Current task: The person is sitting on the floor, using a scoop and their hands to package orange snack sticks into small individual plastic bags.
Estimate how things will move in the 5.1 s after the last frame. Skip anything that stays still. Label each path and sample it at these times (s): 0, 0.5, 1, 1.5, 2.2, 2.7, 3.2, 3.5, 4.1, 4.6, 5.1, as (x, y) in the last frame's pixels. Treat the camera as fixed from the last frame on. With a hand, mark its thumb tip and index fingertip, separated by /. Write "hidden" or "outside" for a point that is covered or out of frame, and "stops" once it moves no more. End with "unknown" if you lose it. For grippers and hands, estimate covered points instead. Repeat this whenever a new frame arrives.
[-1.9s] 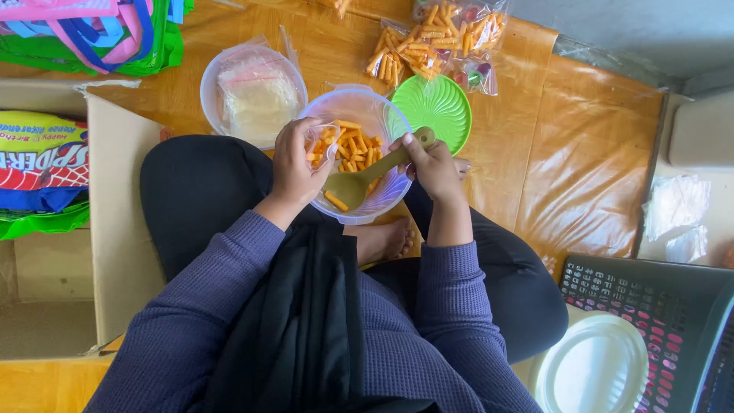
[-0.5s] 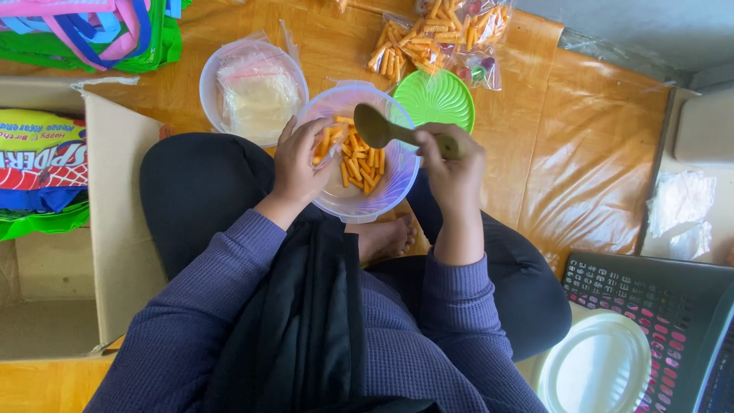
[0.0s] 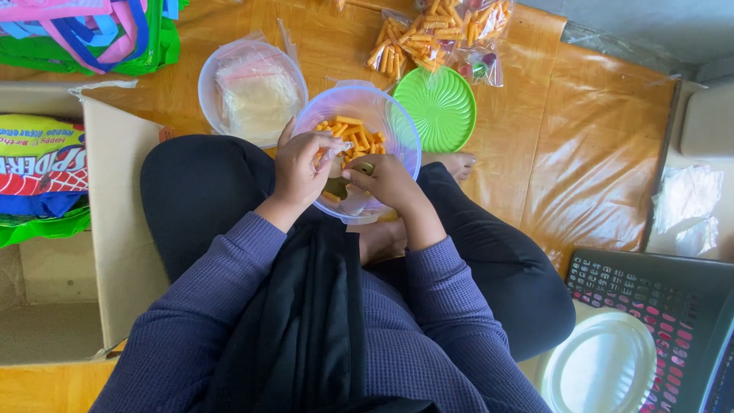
olive green plastic scoop: (346, 179) (381, 171) (418, 160) (432, 153) (362, 167) (369, 148) (369, 148) (369, 148) (369, 148) (365, 163) (394, 154)
small clear bag of snack sticks: (330, 151) (319, 146) (329, 146) (328, 146) (330, 149) (344, 159) (343, 159) (350, 163) (339, 156) stops
left hand: (334, 150)/(335, 146) (331, 142)/(316, 121) (347, 158)/(323, 117) (348, 159)/(323, 116) (350, 161)/(326, 118) (353, 168)/(353, 136) (353, 167)/(350, 134) (355, 166)/(355, 145) (351, 162)/(341, 130) (350, 161)/(339, 128) (347, 160)/(331, 124)
right hand: (345, 171)/(345, 168) (421, 125)/(405, 142) (472, 153)/(446, 149) (473, 151)/(454, 148) (392, 140)/(398, 125) (365, 150)/(368, 148) (520, 124)/(519, 128) (680, 202)/outside (393, 161)/(393, 131) (388, 158)/(375, 132) (385, 144)/(388, 134)

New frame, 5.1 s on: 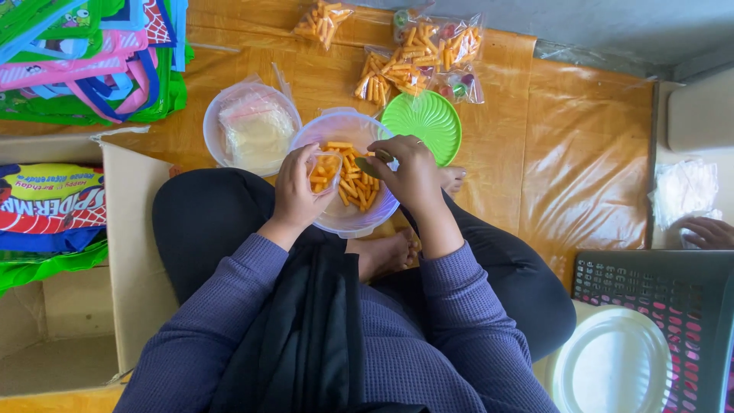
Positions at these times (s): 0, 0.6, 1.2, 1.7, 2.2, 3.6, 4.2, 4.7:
olive green plastic scoop: (370, 165) (363, 167) (343, 149) (348, 153) (347, 167) (352, 199) (377, 186) (356, 187)
right hand: (369, 161)/(370, 151) (367, 162)/(366, 155) (355, 160)/(352, 155) (345, 167)/(344, 162) (336, 172)/(338, 178) (347, 190)/(360, 196) (402, 136)/(390, 146) (346, 193)/(354, 195)

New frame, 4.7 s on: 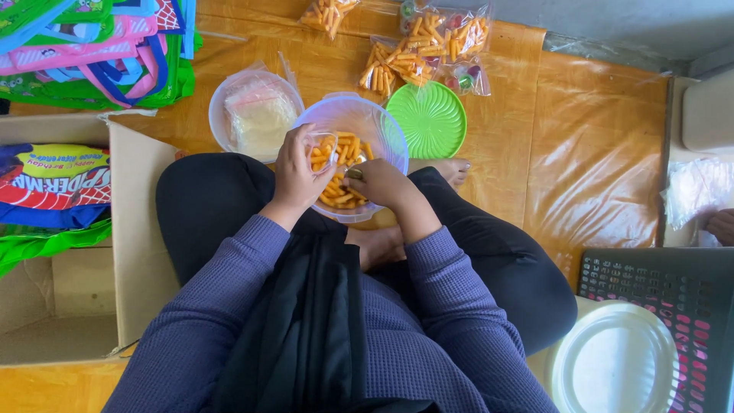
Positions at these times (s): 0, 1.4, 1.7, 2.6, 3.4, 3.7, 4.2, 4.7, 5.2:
olive green plastic scoop: (353, 171) (391, 138) (392, 143) (366, 178) (370, 135) (355, 185) (373, 165) (407, 127) (379, 132)
right hand: (345, 180)/(354, 183) (445, 115)/(416, 121) (411, 139)/(399, 139) (376, 152)/(375, 155) (380, 129)/(385, 124) (345, 198)/(348, 187) (391, 127)/(391, 140) (461, 96)/(437, 113) (393, 131)/(388, 132)

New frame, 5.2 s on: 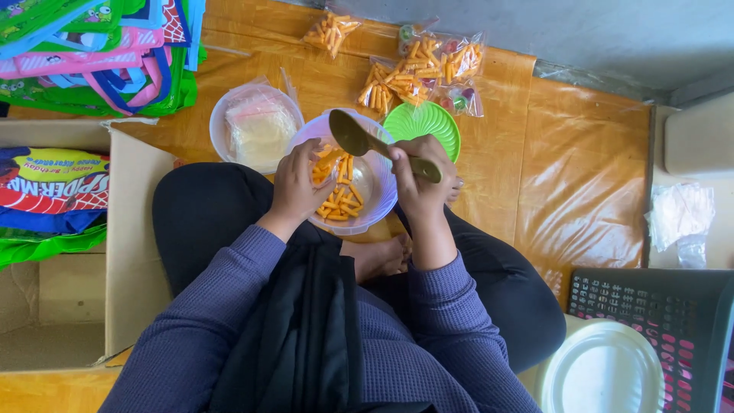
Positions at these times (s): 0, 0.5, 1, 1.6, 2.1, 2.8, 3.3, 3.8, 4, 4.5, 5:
olive green plastic scoop: (380, 146) (350, 185) (362, 190) (403, 161) (372, 157) (352, 189) (361, 183) (395, 173) (410, 152) (389, 154) (347, 164)
left hand: (334, 177)/(320, 142) (332, 174)/(331, 147) (333, 179)/(324, 162) (334, 177)/(320, 149) (336, 177)/(317, 143) (333, 167)/(323, 150) (334, 164)/(321, 136) (328, 164)/(313, 135) (333, 172)/(314, 138) (332, 175)/(315, 142) (323, 166)/(310, 138)
right hand: (394, 145)/(389, 146) (341, 189)/(343, 185) (345, 186)/(354, 191) (456, 120)/(429, 140) (379, 164)/(382, 153) (352, 195)/(354, 192) (366, 157)/(369, 166) (434, 121)/(422, 143) (469, 120)/(447, 139) (401, 145)/(404, 151) (344, 181)/(337, 170)

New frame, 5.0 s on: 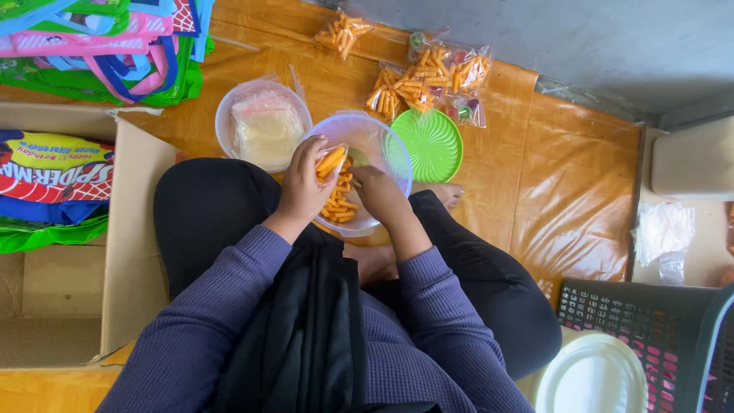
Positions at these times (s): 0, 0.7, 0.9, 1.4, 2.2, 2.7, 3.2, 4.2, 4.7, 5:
olive green plastic scoop: (357, 166) (376, 180) (395, 171) (410, 166) (422, 153) (408, 156) (413, 153) (416, 147) (359, 179) (359, 179)
small clear bag of snack sticks: (330, 162) (329, 159) (330, 159) (330, 162) (332, 166) (329, 171) (333, 170) (332, 168) (335, 173) (344, 174)
left hand: (334, 167)/(325, 139) (331, 165)/(329, 138) (333, 165)/(330, 139) (339, 170)/(328, 141) (342, 178)/(328, 141) (341, 180)/(326, 140) (341, 181)/(328, 142) (340, 182)/(329, 142) (356, 188)/(328, 143) (322, 176)/(324, 131)
right hand: (353, 184)/(346, 171) (395, 159)/(382, 163) (434, 140)/(412, 148) (464, 134)/(439, 145) (489, 132)/(459, 135) (459, 134)/(435, 140) (445, 135)/(431, 140) (439, 152)/(428, 144) (360, 185)/(354, 154) (341, 202)/(345, 169)

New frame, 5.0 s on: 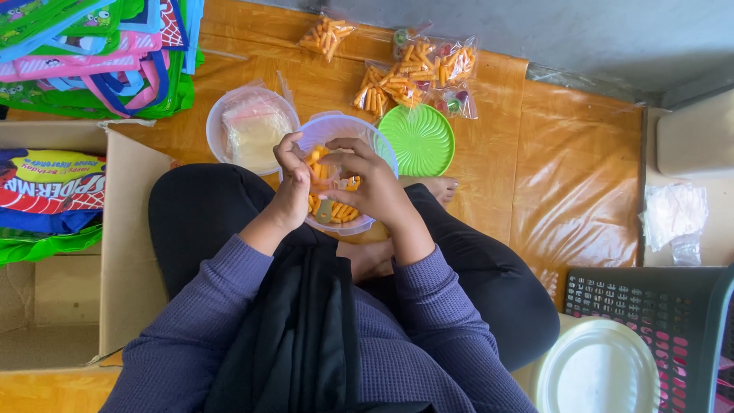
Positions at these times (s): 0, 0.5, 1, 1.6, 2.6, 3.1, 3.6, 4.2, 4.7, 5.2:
olive green plastic scoop: (327, 204) hidden hidden hidden hidden (331, 186) (351, 166) (336, 184) (357, 181) (398, 158)
small clear bag of snack sticks: (320, 170) (333, 169) (332, 175) (335, 178) (334, 187) (298, 155) (311, 158) (325, 162) (321, 161) (317, 161)
left hand: (296, 172)/(301, 130) (348, 208)/(337, 166) (344, 206)/(338, 178) (354, 222)/(337, 165) (334, 186)/(330, 164) (295, 147)/(284, 133) (311, 162)/(300, 140) (325, 168)/(318, 149) (324, 165)/(316, 143) (318, 165)/(310, 144)
right hand: (318, 197)/(319, 164) (352, 176)/(361, 169) (344, 189)/(354, 185) (352, 182)/(358, 178) (352, 172)/(346, 147) (349, 201)/(329, 183) (335, 178)/(348, 177) (330, 186)/(341, 186) (358, 164)/(362, 166) (437, 123)/(421, 137)

